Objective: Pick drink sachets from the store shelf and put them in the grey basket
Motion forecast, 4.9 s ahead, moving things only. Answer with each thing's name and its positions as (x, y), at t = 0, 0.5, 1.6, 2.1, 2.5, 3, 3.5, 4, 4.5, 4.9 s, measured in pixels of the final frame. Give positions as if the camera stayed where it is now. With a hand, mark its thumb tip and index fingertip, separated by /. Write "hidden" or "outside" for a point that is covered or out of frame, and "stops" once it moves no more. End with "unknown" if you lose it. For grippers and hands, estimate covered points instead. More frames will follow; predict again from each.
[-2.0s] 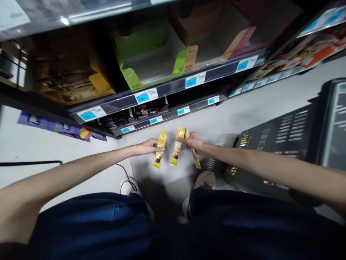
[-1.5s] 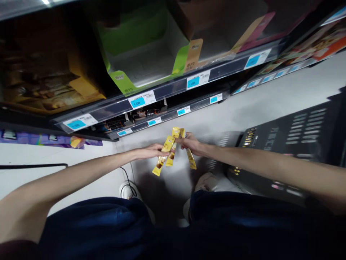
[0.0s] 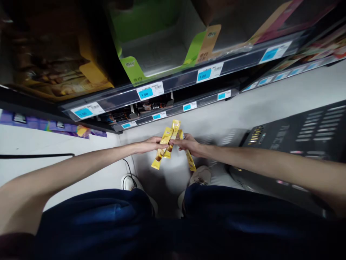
yellow drink sachet: (162, 148) (167, 140) (169, 133) (167, 132) (166, 132) (163, 132) (162, 133) (161, 133) stops
yellow drink sachet: (172, 139) (174, 133) (175, 132) (173, 133) (172, 134) (169, 135) (167, 133) (164, 132) (162, 131) (162, 129)
yellow drink sachet: (188, 152) (191, 144) (189, 143) (189, 145) (188, 144) (175, 135) (175, 129) (174, 132) (171, 133) (170, 133)
left hand: (169, 147)/(173, 146) (174, 140)/(173, 141) (174, 136)/(173, 131) (174, 133)/(171, 127) (173, 133)/(171, 129) (174, 128)/(170, 129) unknown
right hand: (170, 142)/(172, 141) (173, 135)/(177, 134) (173, 132)/(177, 134) (173, 134)/(175, 135) (177, 132)/(174, 134) (176, 127)/(177, 133) (177, 130)/(176, 133) (171, 139)/(171, 142) (171, 136)/(172, 138) (171, 136)/(173, 138)

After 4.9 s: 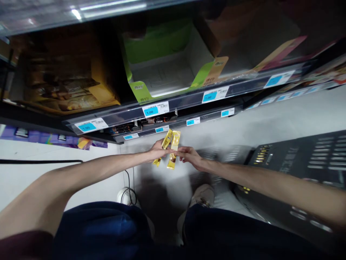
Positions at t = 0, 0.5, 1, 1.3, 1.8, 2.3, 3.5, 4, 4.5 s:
yellow drink sachet: (163, 147) (163, 153) (157, 158) (153, 160) (160, 152) (164, 157) hidden hidden (161, 152)
yellow drink sachet: (165, 144) (165, 150) (160, 156) (156, 160) (164, 150) (167, 156) hidden hidden (169, 150)
yellow drink sachet: (174, 149) (173, 156) (167, 158) (162, 163) (166, 152) (41, 119) hidden hidden hidden
left hand: (177, 151)/(171, 146) (175, 157)/(172, 150) (165, 169)/(167, 161) (159, 172)/(159, 166) (171, 146)/(172, 155) (179, 160)/(176, 162) unknown
right hand: (175, 153)/(176, 154) (174, 153)/(180, 158) (171, 153)/(180, 156) (169, 164)/(163, 166) (168, 161)/(164, 160) (53, 113)/(55, 115) (137, 196)/(136, 193) (167, 151)/(166, 155) (172, 145)/(176, 148)

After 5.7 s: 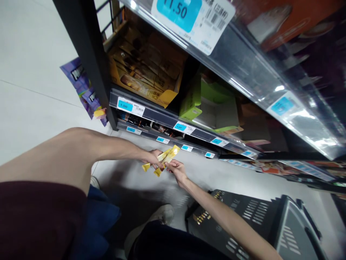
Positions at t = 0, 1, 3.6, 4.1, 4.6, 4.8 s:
right hand: (166, 163)/(166, 164) (166, 161)/(171, 165) (127, 80)/(122, 56) (123, 102)/(110, 72) (158, 171)/(151, 164) (164, 166)/(161, 159)

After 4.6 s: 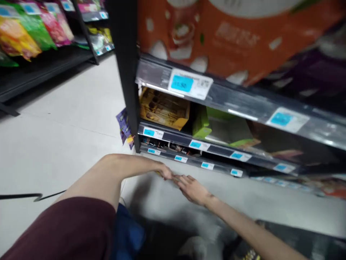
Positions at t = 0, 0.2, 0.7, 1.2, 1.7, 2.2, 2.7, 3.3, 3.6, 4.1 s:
yellow drink sachet: hidden (172, 177) (185, 175) (189, 173) (187, 179) (189, 182) stops
right hand: (181, 189)/(173, 182) (186, 185)/(183, 177) (194, 171)/(196, 165) (193, 169)/(196, 167) (191, 178)/(188, 183) (191, 186)/(190, 181) (193, 180)/(192, 177) stops

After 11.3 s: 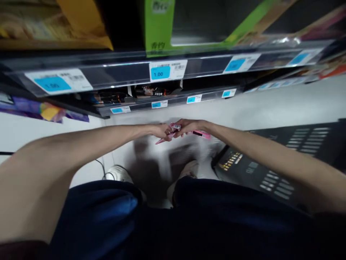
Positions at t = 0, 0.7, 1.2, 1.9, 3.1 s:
pink drink sachet: (168, 135) (171, 130) stops
pink drink sachet: (192, 131) (195, 120) (191, 117) stops
left hand: (170, 142)/(169, 138) (174, 137)/(171, 134) (171, 140)/(169, 133) (175, 132)/(172, 134) (169, 137)/(174, 134)
right hand: (175, 138)/(173, 135) (177, 125)/(180, 123) (175, 111)/(179, 112) stops

